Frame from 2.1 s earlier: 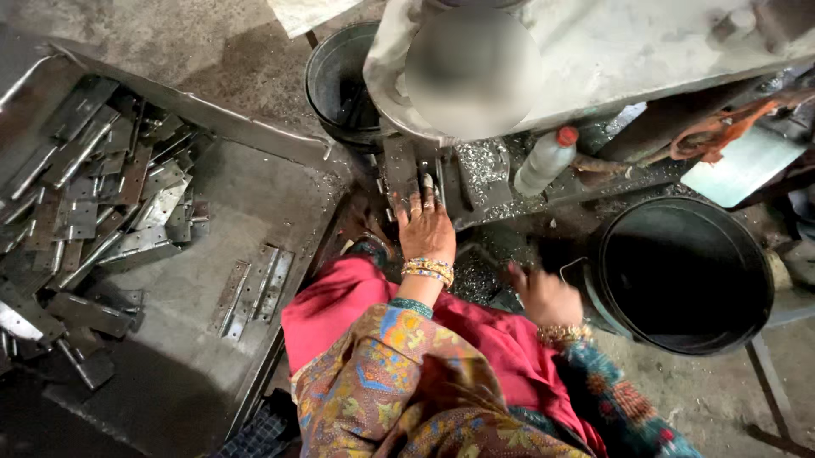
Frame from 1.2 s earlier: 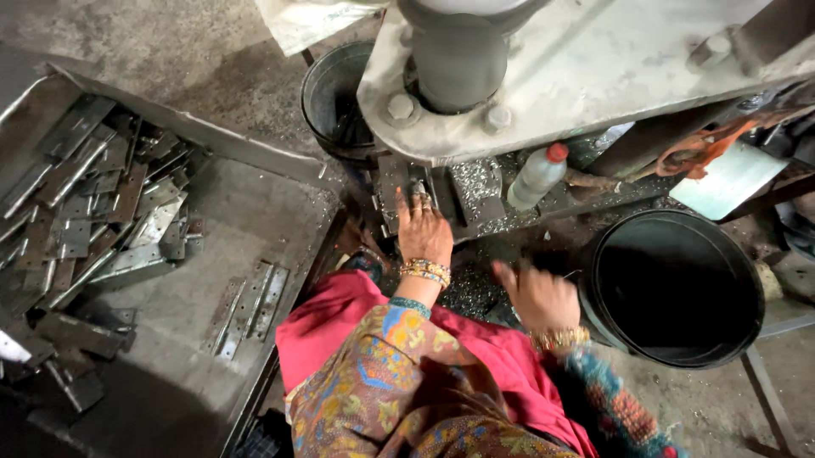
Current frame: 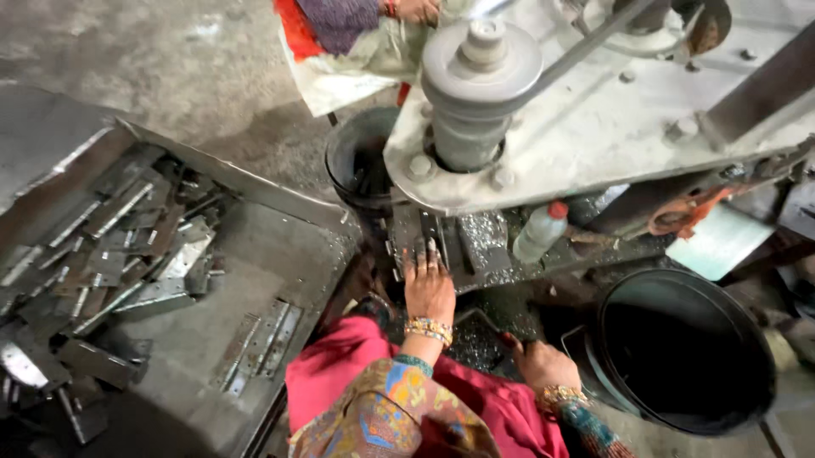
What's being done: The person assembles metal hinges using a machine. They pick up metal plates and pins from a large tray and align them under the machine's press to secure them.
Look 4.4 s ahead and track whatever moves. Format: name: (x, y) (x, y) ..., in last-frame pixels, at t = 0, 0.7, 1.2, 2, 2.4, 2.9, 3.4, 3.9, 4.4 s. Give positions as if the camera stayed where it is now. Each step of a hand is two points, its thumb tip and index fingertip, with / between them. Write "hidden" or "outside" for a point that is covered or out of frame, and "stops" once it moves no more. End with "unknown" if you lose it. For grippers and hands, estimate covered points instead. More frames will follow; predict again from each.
bent metal lever with red tip: (499, 332) (504, 305) (497, 320) (495, 319) (498, 324) (497, 298) (516, 392) stops
steel hinge: (430, 239) (425, 220) (423, 216) (422, 220) (423, 218) hidden hidden hidden hidden
left hand: (446, 270)/(436, 250) (432, 237)/(428, 229) (432, 235)/(427, 221) (432, 236)/(428, 216) (435, 238)/(430, 217) (440, 293)/(427, 254) (428, 341)/(410, 298) (433, 341)/(420, 304) (372, 298)/(349, 279)
right hand: (510, 338)/(533, 358) (503, 319)/(526, 335) (505, 325)/(530, 344) (503, 320)/(526, 344) (508, 336)/(528, 353) (494, 298)/(517, 278) (415, 308)/(410, 272) (431, 358)/(391, 316) (417, 336)/(403, 296)

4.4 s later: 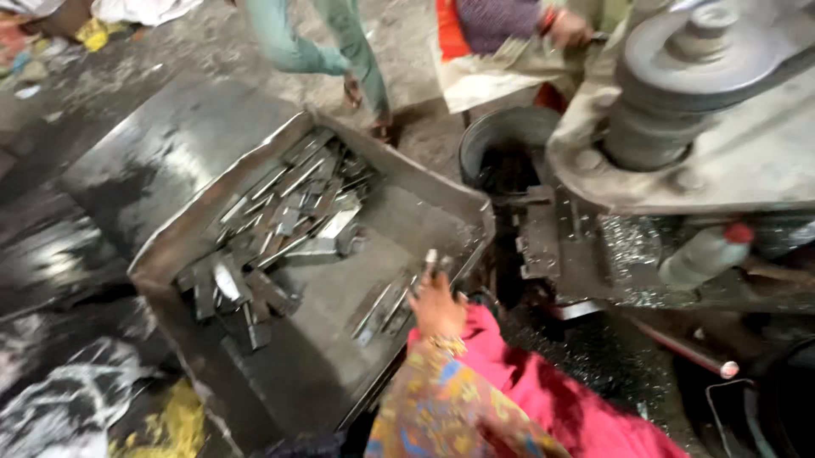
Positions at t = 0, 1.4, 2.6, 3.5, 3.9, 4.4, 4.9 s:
bent metal lever with red tip: (665, 338) (629, 379) (690, 398) (650, 316) (636, 324) (637, 328) (617, 341)
steel hinge: (400, 303) (350, 324) (350, 350) (557, 271) (550, 257) (546, 244) (545, 240)
left hand: (460, 293)/(440, 272) (345, 339)/(332, 316) (355, 362)/(333, 347) (543, 312)/(536, 283) (540, 291)/(537, 278) (537, 279)/(535, 264) (542, 270)/(538, 250)
right hand: (502, 337)/(492, 296) (610, 343)/(625, 332) (638, 375)/(657, 341) (625, 341)/(624, 332) (622, 351)/(620, 345) (619, 344)/(622, 344) (624, 382)/(624, 357)

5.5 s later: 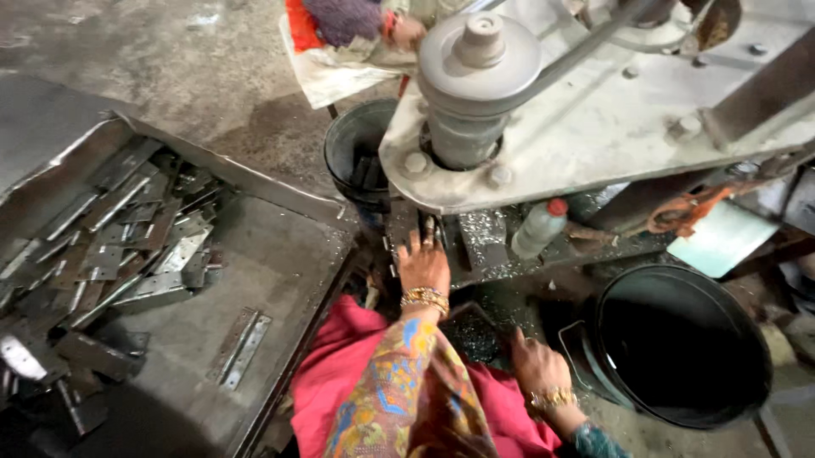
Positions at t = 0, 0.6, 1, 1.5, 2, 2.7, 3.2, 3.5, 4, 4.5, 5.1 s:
bent metal lever with red tip: (497, 328) (495, 329) (496, 312) (500, 308) (496, 319) (498, 332) (497, 328) (496, 311) (496, 311) (495, 316) (492, 318)
steel hinge: (429, 229) (420, 223) (455, 277) (442, 243) (429, 245) (431, 237) (430, 231) (429, 231) (426, 223) stops
left hand: (436, 252)/(434, 232) (429, 235)/(426, 221) (444, 306)/(450, 285) (446, 276)/(440, 273) (441, 268)/(432, 249) (441, 264)/(435, 245) (441, 248)/(435, 227) (438, 254)/(434, 236) (435, 241)/(431, 229) (436, 238)/(428, 235) (437, 249)/(434, 231)
right hand: (524, 352)/(522, 331) (523, 356)/(517, 327) (517, 318)/(520, 321) (510, 318)/(518, 323) (513, 334)/(516, 324) (524, 356)/(521, 330) (522, 350)/(514, 317) (515, 336)/(515, 322) (513, 330)/(516, 320) (514, 336)/(516, 323) (509, 329)/(522, 328)

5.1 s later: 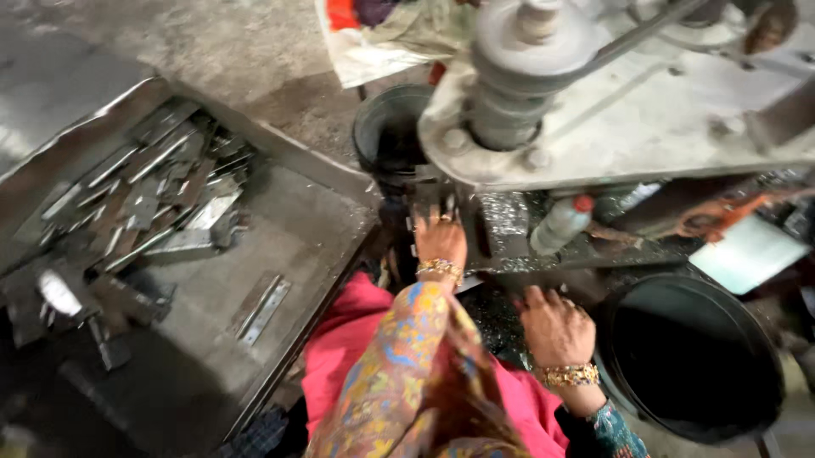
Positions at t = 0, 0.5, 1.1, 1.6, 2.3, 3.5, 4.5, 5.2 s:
bent metal lever with red tip: (507, 293) (513, 295) (529, 303) (537, 308) (510, 286) (511, 310) (513, 296) (511, 318)
steel hinge: (178, 246) (178, 246) (180, 244) (195, 273) (445, 246) (449, 210) stops
left hand: (456, 225)/(454, 208) (278, 301)/(250, 287) (236, 229)/(179, 240) (222, 286)/(214, 288) (438, 258)/(424, 235) (459, 236)/(453, 218) (461, 242)/(453, 234) (460, 231)/(456, 213)
right hand: (522, 304)/(536, 304) (528, 289)/(539, 293) (549, 300)/(560, 300) (563, 300)/(568, 292) (514, 294)/(533, 290) (528, 327)/(540, 321) (524, 316)/(539, 315) (522, 332)/(535, 329)

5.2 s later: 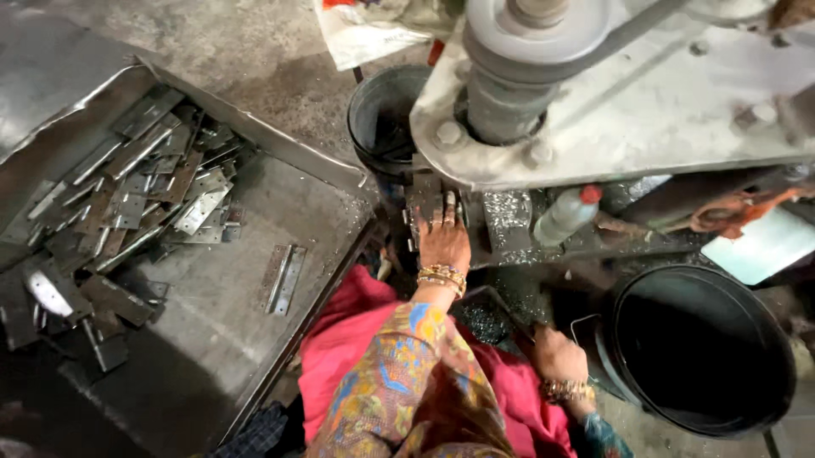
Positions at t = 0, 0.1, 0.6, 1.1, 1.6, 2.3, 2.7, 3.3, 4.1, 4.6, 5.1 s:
bent metal lever with red tip: (512, 317) (510, 308) (508, 314) (513, 313) (527, 294) (524, 287) (516, 279) (514, 293) (509, 299) (513, 304) (512, 308)
steel hinge: (451, 204) (446, 200) (440, 198) (439, 189) (469, 231) (466, 233) (457, 214) (455, 218) (452, 204) stops
left hand: (460, 228)/(457, 208) (454, 225)/(450, 219) (451, 207)/(449, 188) (455, 206)/(454, 188) (476, 274)/(480, 261) (472, 259)/(467, 251) (466, 249)/(461, 231) (461, 255)/(457, 231) (464, 229)/(456, 220) (464, 237)/(458, 230) (461, 228)/(456, 228)
right hand: (523, 331)/(537, 327) (522, 328)/(537, 326) (519, 332)/(538, 322) (519, 315)/(537, 310) (546, 270)/(562, 263) (534, 265)/(548, 267) (531, 267)/(548, 277) (527, 307)/(550, 329) (526, 317)/(540, 332) (525, 318)/(539, 329) (523, 323)/(543, 347)

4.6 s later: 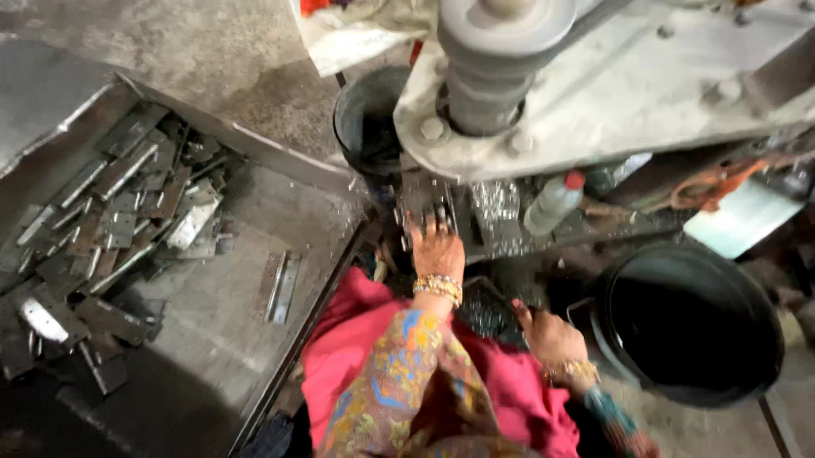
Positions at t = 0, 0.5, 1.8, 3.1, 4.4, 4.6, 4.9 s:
bent metal lever with red tip: (506, 302) (506, 305) (495, 297) (495, 285) (499, 283) (500, 305) (500, 296)
steel hinge: (279, 286) (279, 286) (259, 285) (441, 220) (438, 211) (438, 205) (433, 203)
left hand: (453, 237)/(448, 231) (450, 229)/(446, 230) (280, 298)/(254, 287) (449, 248)/(445, 232) (448, 238)/(443, 221) (449, 225)/(444, 210) (445, 220)/(439, 204)
right hand: (519, 315)/(533, 325) (517, 320)/(538, 342) (504, 304)/(524, 293) (501, 282)/(529, 298) (506, 292)/(531, 311) (510, 309)/(533, 329) (509, 298)/(533, 317)

